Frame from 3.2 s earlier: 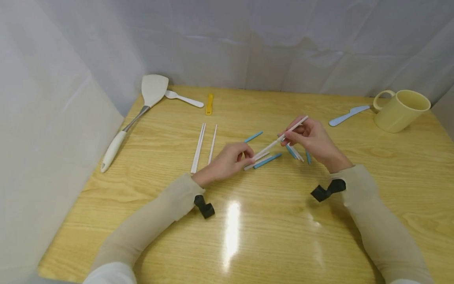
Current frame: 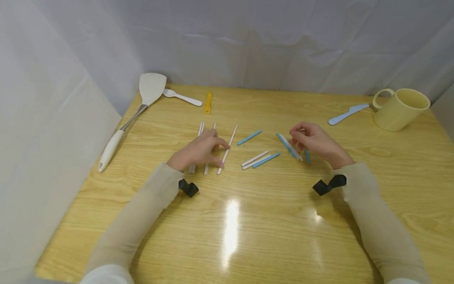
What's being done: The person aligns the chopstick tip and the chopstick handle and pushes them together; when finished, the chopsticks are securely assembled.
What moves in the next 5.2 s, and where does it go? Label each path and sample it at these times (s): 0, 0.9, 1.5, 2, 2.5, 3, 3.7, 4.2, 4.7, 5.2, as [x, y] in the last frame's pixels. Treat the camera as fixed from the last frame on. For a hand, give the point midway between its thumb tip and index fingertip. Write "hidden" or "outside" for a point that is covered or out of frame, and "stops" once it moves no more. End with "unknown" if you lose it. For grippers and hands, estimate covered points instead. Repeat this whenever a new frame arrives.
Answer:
pink chopstick handle: [223, 161] [212, 162] [210, 161] [211, 161] [212, 156] stops
pink chopstick tip: [233, 136] [217, 135] stops
pink chopstick handle: [255, 158] [255, 158] [255, 158] [255, 158] [255, 158] [255, 158] [255, 160] [255, 159] [260, 145] [262, 143]
pink chopstick tip: [295, 150] hidden hidden [289, 137] [291, 134] [293, 131] [293, 129] [294, 128] [296, 125] [298, 122]
left hand: [221, 157] [211, 157] [209, 156] [211, 155] [217, 150] [233, 161] [238, 167] [237, 164] [240, 154] [242, 154]
right hand: [283, 134] [282, 148] [281, 145] [281, 141] [282, 136] [282, 132] [282, 131] [283, 129] [283, 127] [287, 123]

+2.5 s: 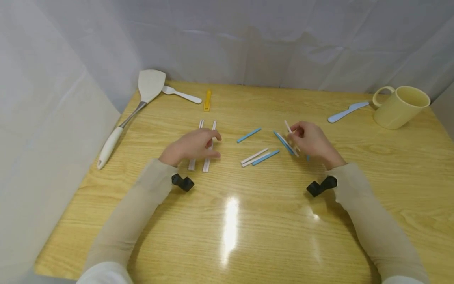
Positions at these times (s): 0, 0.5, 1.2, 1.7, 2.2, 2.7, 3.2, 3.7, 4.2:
pink chopstick handle: [255, 155] [255, 155] [254, 158] [254, 157] [259, 143] [262, 141] [264, 144] stops
pink chopstick tip: [291, 132] [293, 129] [293, 127] [294, 126] [295, 123] [298, 120] [294, 123] stops
left hand: [216, 148] [233, 159] [238, 164] [236, 162] [240, 152] [241, 152] [243, 154] [244, 157] [244, 158]
right hand: [281, 134] [282, 130] [281, 128] [282, 127] [282, 125] [286, 121] [283, 125] stops

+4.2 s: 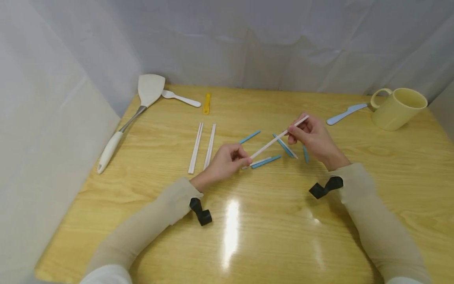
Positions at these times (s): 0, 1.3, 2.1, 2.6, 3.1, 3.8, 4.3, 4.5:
pink chopstick handle: [262, 149] [265, 175] [240, 159] [229, 157] [227, 161] [221, 161] hidden hidden
pink chopstick tip: [293, 127] [272, 135] [247, 124] [233, 126] [231, 135] [225, 135] stops
pink chopstick tip: [287, 147] [287, 147] [287, 147] [287, 147] [287, 147] [287, 147] [287, 147] [281, 140]
left hand: [244, 160] [262, 166] [238, 151] [227, 151] [225, 156] [220, 155] [234, 164] [237, 167]
right hand: [282, 129] [261, 135] [278, 133] [278, 142] [278, 146] stops

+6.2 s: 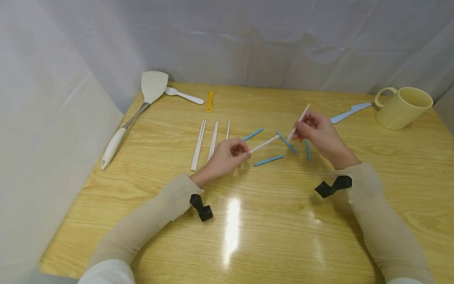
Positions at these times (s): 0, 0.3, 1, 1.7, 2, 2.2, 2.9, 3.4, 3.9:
pink chopstick handle: [264, 144] [265, 145] [265, 145] [263, 147] [272, 150] [275, 157] [268, 181] [263, 175] [243, 159]
pink chopstick tip: [299, 122] [299, 122] [298, 125] [296, 126] [299, 123] [296, 124] [271, 141] [266, 136] [247, 126]
left hand: [244, 154] [244, 155] [245, 155] [244, 157] [252, 164] [257, 169] [265, 170] [260, 165] [240, 152]
right hand: [287, 125] [289, 122] [286, 126] [285, 129] [285, 126] [282, 129] [262, 145] [266, 139] [271, 136]

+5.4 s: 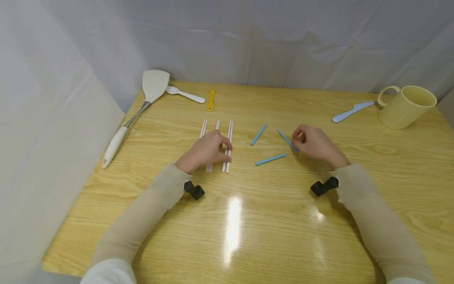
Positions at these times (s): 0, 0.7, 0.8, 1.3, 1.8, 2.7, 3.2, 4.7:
blue chopstick handle: [259, 135] [259, 135] [259, 135] [259, 135] [268, 134] [272, 131] [275, 140] hidden
blue chopstick tip: [287, 141] [286, 138] [286, 138] [295, 132] [314, 124] [319, 115] [313, 120] [310, 127]
left hand: [226, 155] [226, 147] [227, 146] [242, 137] [250, 141] [257, 141] [260, 152] unknown
right hand: [284, 140] [283, 144] [284, 144] [290, 137] [301, 131] [301, 122] [295, 125] [290, 135]

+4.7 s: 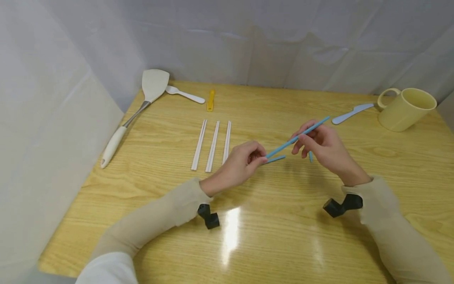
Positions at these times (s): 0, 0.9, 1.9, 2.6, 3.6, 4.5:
blue chopstick handle: hidden [279, 158] [253, 160] [243, 161] [239, 160] hidden
blue chopstick tip: [311, 129] [289, 119] [255, 127] [247, 136] [241, 133] [242, 133]
blue chopstick tip: [311, 156] [311, 156] [311, 156] [311, 156] [306, 147] [307, 142]
right hand: [291, 136] [276, 131] [286, 135] [297, 137] [298, 148] [298, 142]

